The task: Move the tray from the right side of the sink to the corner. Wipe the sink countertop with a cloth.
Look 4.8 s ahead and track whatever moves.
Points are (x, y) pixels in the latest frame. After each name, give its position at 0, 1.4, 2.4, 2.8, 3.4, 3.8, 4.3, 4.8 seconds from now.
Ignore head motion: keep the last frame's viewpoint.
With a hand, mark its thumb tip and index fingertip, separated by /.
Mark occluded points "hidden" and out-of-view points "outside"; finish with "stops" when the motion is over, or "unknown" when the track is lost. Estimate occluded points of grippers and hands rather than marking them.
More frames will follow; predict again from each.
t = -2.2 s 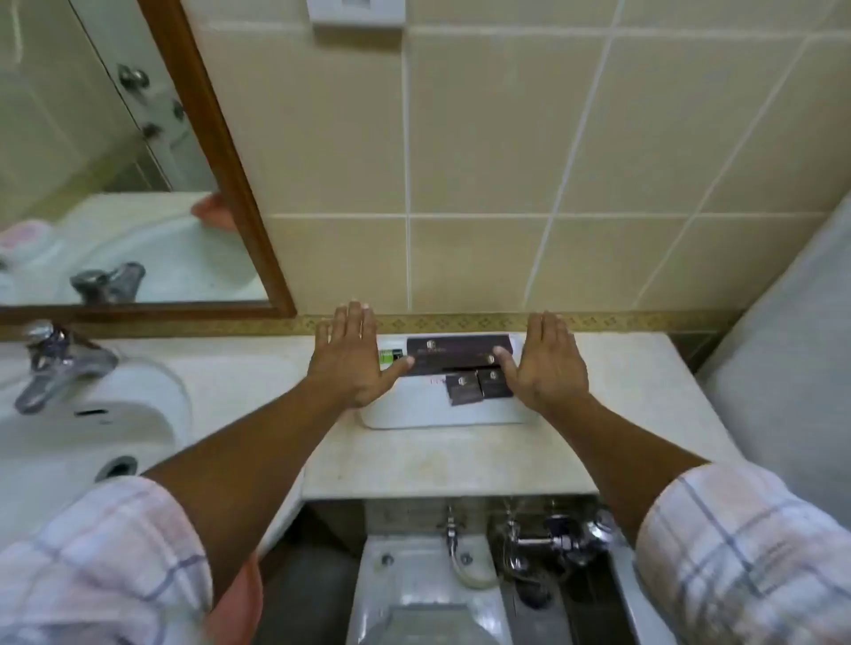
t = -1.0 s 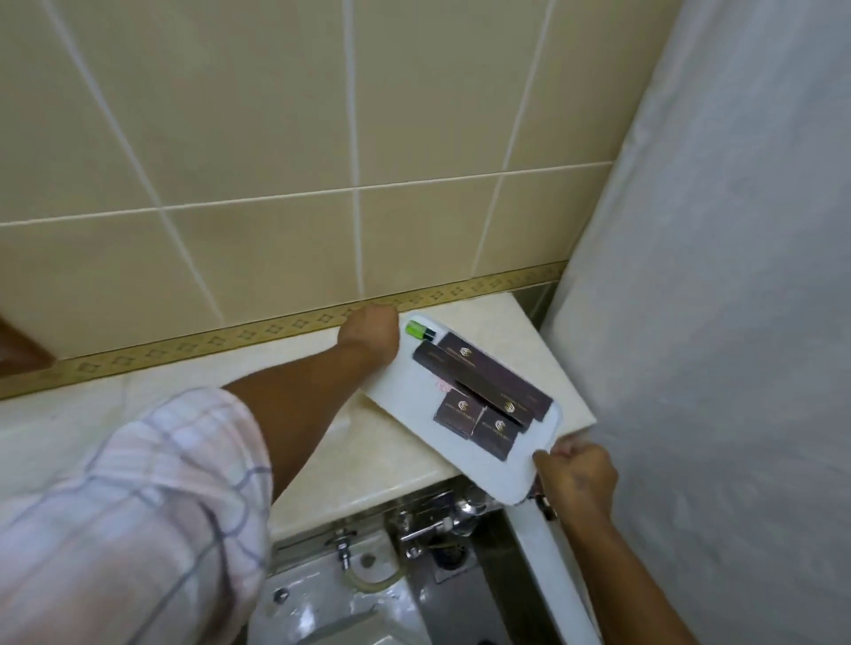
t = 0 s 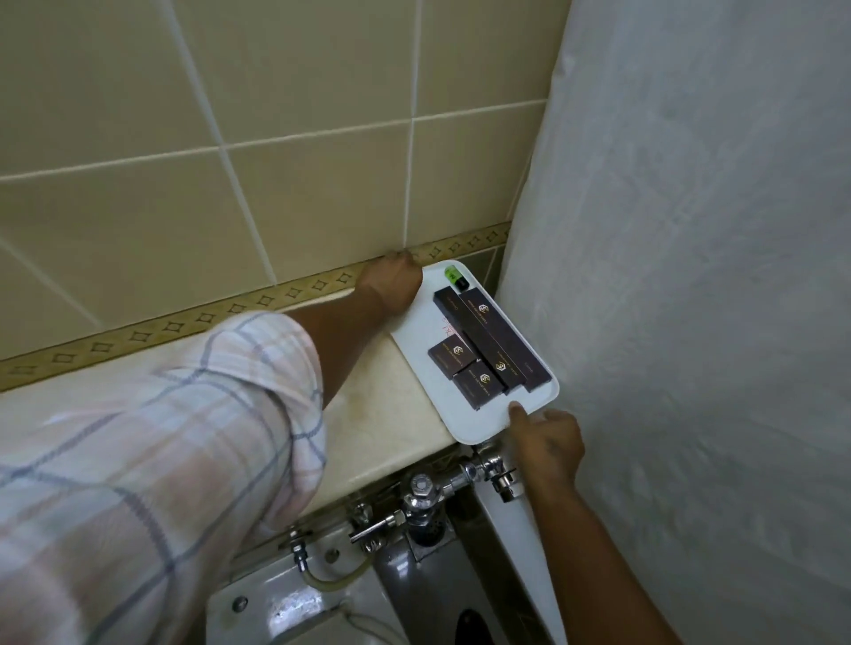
white tray with toiletries: (471, 351) hidden (453, 345) stops
yellow cloth: hidden outside (9, 536) outside (11, 470) (22, 521) (125, 464) (333, 367)
left hand: (397, 282)/(402, 273) outside outside outside outside outside outside outside
right hand: (514, 406)/(522, 417) outside outside outside outside outside/(1, 480) (69, 442)/(77, 403) (298, 338)/(300, 310)

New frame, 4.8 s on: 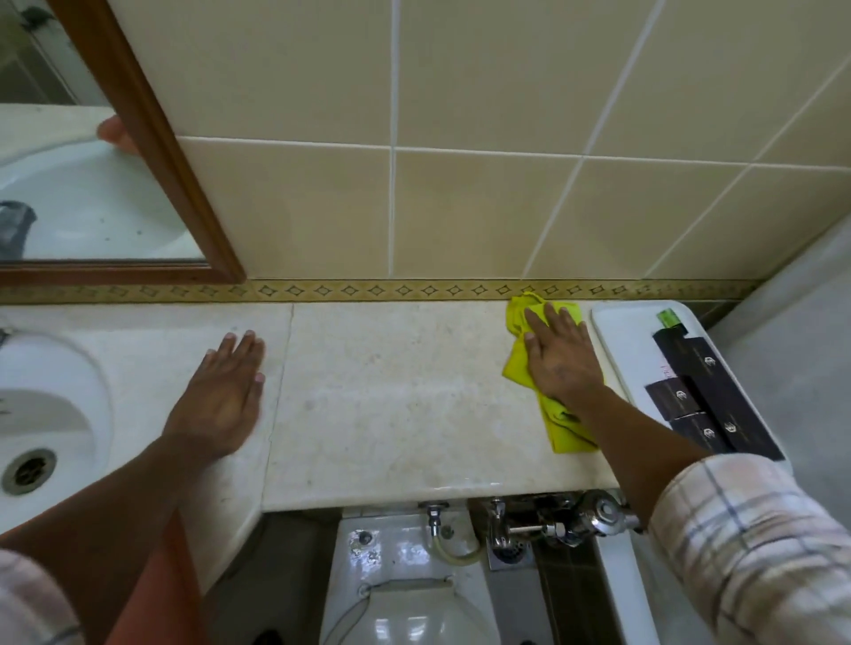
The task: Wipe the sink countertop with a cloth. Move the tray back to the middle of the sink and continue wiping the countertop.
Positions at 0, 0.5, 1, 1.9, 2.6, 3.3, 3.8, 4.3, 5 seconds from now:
white tray with toiletries: (687, 386) (687, 386) (687, 386) (687, 386) (687, 386) (687, 386) (687, 386) (684, 394) (618, 386)
yellow cloth: (551, 372) (565, 401) (422, 446) (543, 377) (523, 439) (413, 446) (272, 390) (276, 337) (276, 337)
left hand: (257, 376)/(254, 340) (307, 355)/(305, 324) (310, 358)/(307, 326) (308, 354)/(306, 322) (397, 353)/(387, 322) (421, 395)/(420, 380) (266, 312)/(273, 301) (607, 309)/(605, 300) (505, 336)/(505, 330)
right hand: (530, 337)/(530, 312) (548, 375)/(545, 347) (390, 441)/(395, 400) (524, 349)/(524, 321) (552, 445)/(585, 419) (417, 474)/(420, 476) (302, 402)/(323, 392) (729, 470)/(748, 486) (727, 437)/(725, 435)

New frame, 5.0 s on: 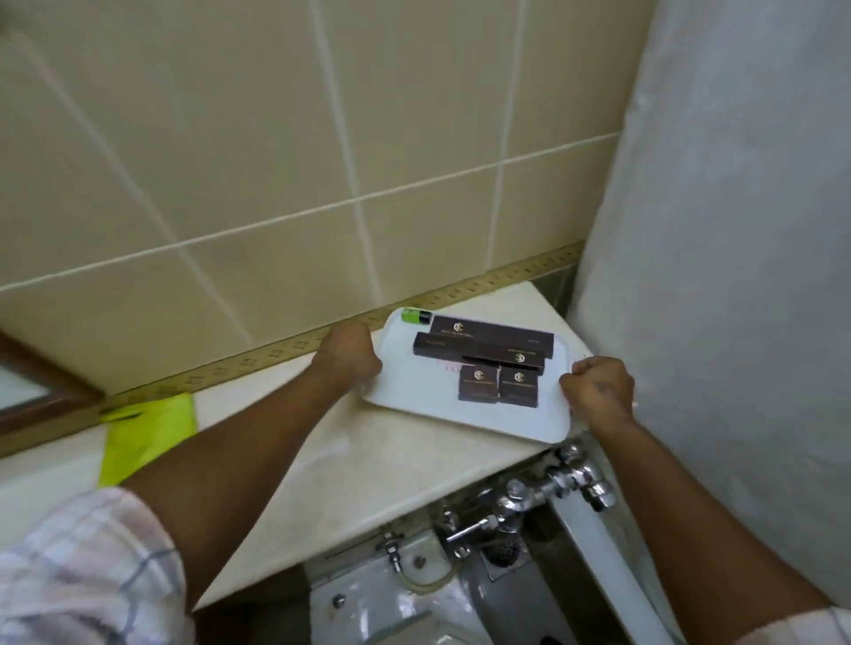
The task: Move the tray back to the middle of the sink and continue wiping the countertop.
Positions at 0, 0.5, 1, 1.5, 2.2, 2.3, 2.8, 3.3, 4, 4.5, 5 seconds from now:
white tray with toiletries: (471, 374) (321, 404) (309, 406) stops
yellow cloth: (146, 435) (146, 435) (146, 488) (113, 500) (487, 392) (492, 400) (480, 368) (535, 328) (495, 389) (479, 355) (504, 395)
left hand: (365, 364)/(361, 359) (213, 461)/(202, 460) (145, 447)/(85, 445) (97, 473)/(95, 457) (466, 357)/(450, 334) (456, 361)/(438, 327) (409, 471)/(427, 442) (411, 468)/(430, 439) (412, 472)/(432, 441) (406, 468)/(426, 440) (484, 369)/(476, 332)
right hand: (571, 385)/(568, 384) (407, 365)/(406, 374) (128, 554)/(176, 552) (141, 536)/(150, 546) (507, 417)/(514, 436) (524, 422)/(550, 430) (438, 369)/(444, 341) (507, 318)/(503, 298) (465, 405)/(459, 376) (448, 358)/(444, 336) (519, 408)/(549, 384)

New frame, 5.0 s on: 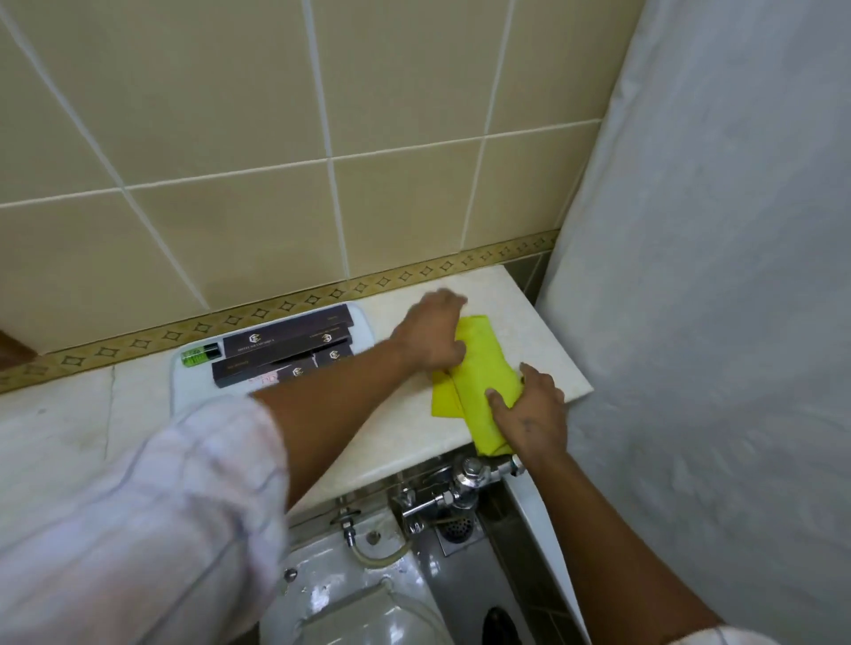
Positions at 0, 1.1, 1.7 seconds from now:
yellow cloth: (479, 379) outside outside
left hand: (461, 351)/(457, 314) outside outside
right hand: (492, 392)/(524, 371) outside outside

